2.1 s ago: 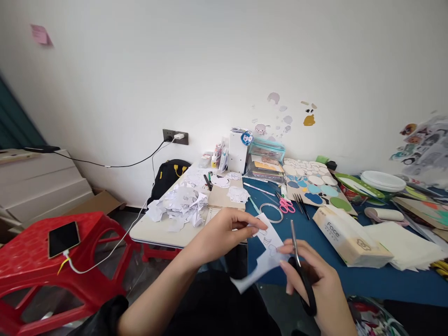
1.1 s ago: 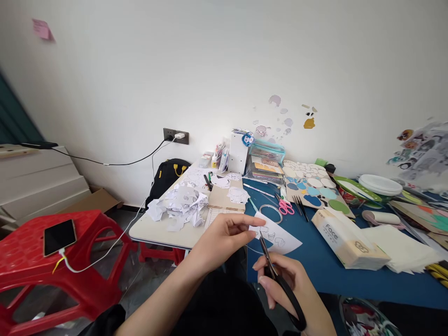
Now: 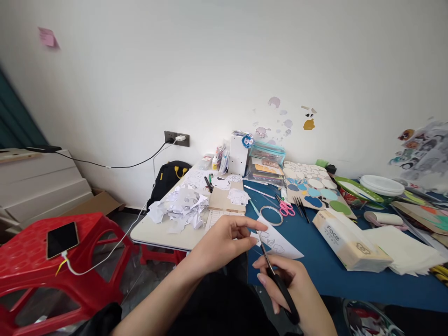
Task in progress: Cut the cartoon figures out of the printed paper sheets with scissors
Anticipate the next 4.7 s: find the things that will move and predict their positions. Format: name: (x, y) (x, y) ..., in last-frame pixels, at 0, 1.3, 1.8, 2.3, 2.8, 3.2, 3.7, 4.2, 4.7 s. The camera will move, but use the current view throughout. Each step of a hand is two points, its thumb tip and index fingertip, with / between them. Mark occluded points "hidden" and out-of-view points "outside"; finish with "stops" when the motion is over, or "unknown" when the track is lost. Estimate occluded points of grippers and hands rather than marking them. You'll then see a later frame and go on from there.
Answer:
black-handled scissors: (273, 273) (260, 229) (246, 228) (227, 251) (229, 250) (227, 249) (199, 226) stops
white paper sheet with printed cartoon figures: (277, 241) (286, 228) stops
small white cut-out paper figure: hidden (242, 217) (229, 221) (217, 224) (219, 222) (213, 220) (185, 206) (182, 206) (181, 205)
left hand: (262, 240)/(268, 230) (246, 223)/(253, 210) (229, 217)/(231, 225) (218, 217)/(215, 228) (219, 219)/(217, 229) (212, 216)/(213, 225) (188, 202)/(188, 212) (184, 200)/(185, 209) (180, 198)/(182, 207)
right hand: (253, 276)/(253, 274) (247, 222)/(250, 232) (233, 220)/(233, 224) (213, 248)/(215, 249) (216, 247)/(217, 250) (215, 245)/(210, 244) (188, 225)/(186, 228) stops

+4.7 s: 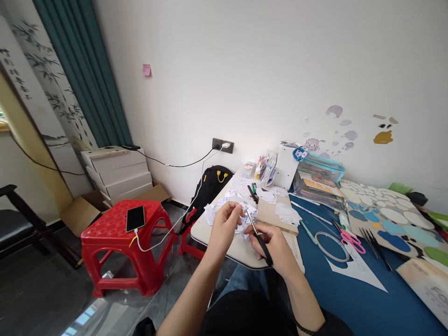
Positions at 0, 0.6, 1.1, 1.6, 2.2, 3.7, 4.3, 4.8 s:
black-handled scissors: (258, 237) (261, 238) (262, 236) (261, 235) (262, 235) (263, 227) (373, 306) (403, 321)
small white cut-out paper figure: (243, 212) (247, 211) (249, 210) (249, 209) (250, 208) (246, 202) hidden hidden
left hand: (242, 204)/(243, 214) (249, 206)/(247, 215) (249, 205)/(248, 213) (250, 206)/(250, 213) (249, 205)/(249, 213) (245, 199)/(243, 204) (294, 206)/(290, 204) (299, 204)/(295, 201)
right hand: (248, 237)/(242, 236) (248, 235)/(248, 237) (251, 235)/(248, 236) (252, 235)/(250, 236) (252, 233)/(248, 234) (253, 227)/(252, 230) (350, 284)/(339, 286) (377, 300)/(366, 300)

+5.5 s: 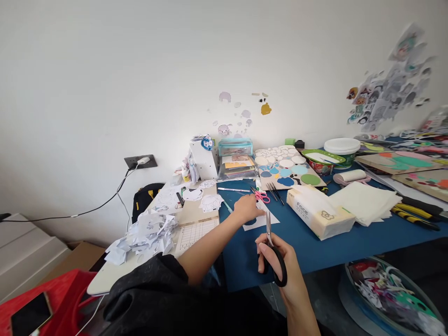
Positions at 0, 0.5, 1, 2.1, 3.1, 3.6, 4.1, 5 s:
black-handled scissors: (272, 247) (275, 248) (272, 238) (228, 296) (231, 296) (236, 294) (226, 302) (227, 300)
white paper sheet with printed cartoon figures: (262, 219) (266, 219) (237, 223) (197, 251) (201, 259) (197, 252) (198, 250) (197, 248)
left hand: (261, 207)/(256, 202) (263, 199)/(260, 199) (218, 224)/(213, 223) (192, 265)/(201, 244) (193, 278)/(206, 254) (190, 267)/(201, 244) (194, 272)/(202, 243) (194, 270)/(200, 240)
right hand: (259, 239)/(256, 245) (263, 237)/(262, 240) (260, 231)/(254, 227) (212, 310)/(210, 302) (218, 305)/(211, 303) (224, 309)/(219, 303) (210, 320)/(207, 310) (212, 312)/(206, 307)

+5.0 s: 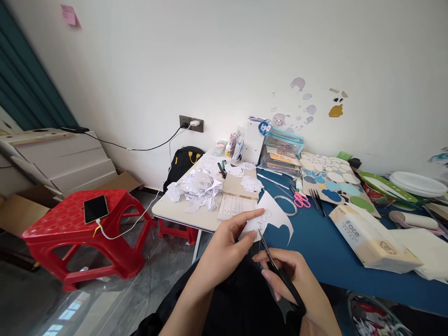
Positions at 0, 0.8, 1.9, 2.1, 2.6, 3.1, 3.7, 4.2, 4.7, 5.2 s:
black-handled scissors: (275, 268) (274, 267) (298, 263) (295, 254) (291, 260) (273, 282) (272, 281) (272, 278) stops
white paper sheet with printed cartoon figures: (268, 216) (274, 221) (265, 220) (266, 224) (258, 226) stops
left hand: (259, 231)/(266, 210) (260, 238)/(269, 216) (258, 230)/(265, 217) (262, 228)/(265, 223) (255, 218)/(254, 210) (254, 220)/(246, 213) (254, 220)/(244, 216) (255, 224)/(243, 220) (253, 226)/(250, 219) (254, 225)/(253, 216)
right hand: (260, 270)/(253, 264) (259, 273)/(253, 268) (284, 255)/(274, 242) (281, 246)/(271, 228) (274, 256)/(272, 251) (255, 261)/(251, 256) (253, 262)/(249, 257) (252, 259)/(250, 253) (251, 255)/(251, 259) (255, 260)/(250, 261)

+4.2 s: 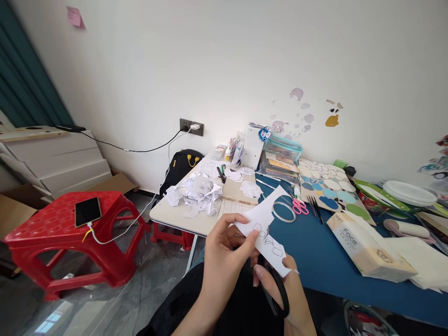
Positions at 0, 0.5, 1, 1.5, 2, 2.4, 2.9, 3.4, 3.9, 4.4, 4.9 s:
black-handled scissors: (274, 287) (273, 285) (275, 285) (279, 287) (276, 276) (278, 275) (278, 274) (279, 268) (287, 277) (289, 274) (286, 272)
white paper sheet with printed cartoon figures: (263, 230) (262, 229) (261, 231) (262, 237) (261, 239) (262, 243) (260, 247) (269, 226) (268, 228) (268, 236) (272, 234)
left hand: (258, 230)/(246, 226) (256, 232)/(253, 225) (257, 231)/(255, 222) (260, 237)/(261, 226) (260, 235)/(263, 222) (265, 236)/(269, 223) (262, 237)/(275, 226) (265, 227)/(267, 217) (265, 232)/(272, 224) (271, 241)/(278, 232) (273, 236)/(276, 223)
right hand: (254, 266)/(252, 260) (253, 262)/(252, 266) (256, 267)/(252, 268) (257, 273)/(259, 280) (262, 274)/(264, 285) (263, 278)/(266, 283) (265, 275)/(264, 277) (263, 263)/(260, 260) (272, 276)/(265, 276) (276, 277)/(266, 278) (270, 268)/(263, 267)

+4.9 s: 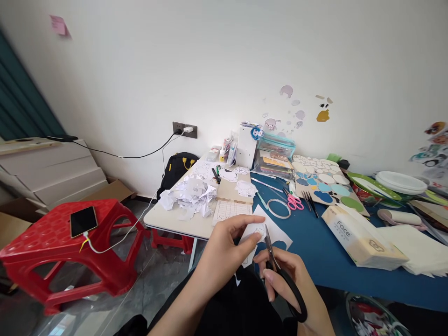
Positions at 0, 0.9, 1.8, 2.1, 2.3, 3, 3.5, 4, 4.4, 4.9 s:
black-handled scissors: (277, 269) (276, 270) (276, 258) (276, 257) (268, 261) (266, 264) (269, 265) (267, 265) (268, 266) (271, 267)
white paper sheet with printed cartoon figures: (263, 231) (266, 232) (261, 220) (267, 216) (255, 217) (262, 223) (264, 226) (260, 226) (262, 228) (259, 225)
left hand: (264, 234)/(267, 221) (261, 235)/(266, 220) (238, 225)/(244, 214) (258, 241)/(255, 221) (257, 236)/(257, 219) (258, 225)/(256, 216) (261, 229)/(261, 218) (256, 224)/(262, 216) (258, 226)/(262, 217) (257, 226)/(264, 219)
right hand: (262, 266)/(255, 265) (258, 269)/(251, 263) (258, 254)/(256, 254) (257, 248)/(256, 251) (249, 256)/(253, 263) (248, 257)/(248, 261) (256, 258)/(252, 262) (254, 263)/(246, 260) (251, 263)/(247, 259) (255, 267)/(248, 262)

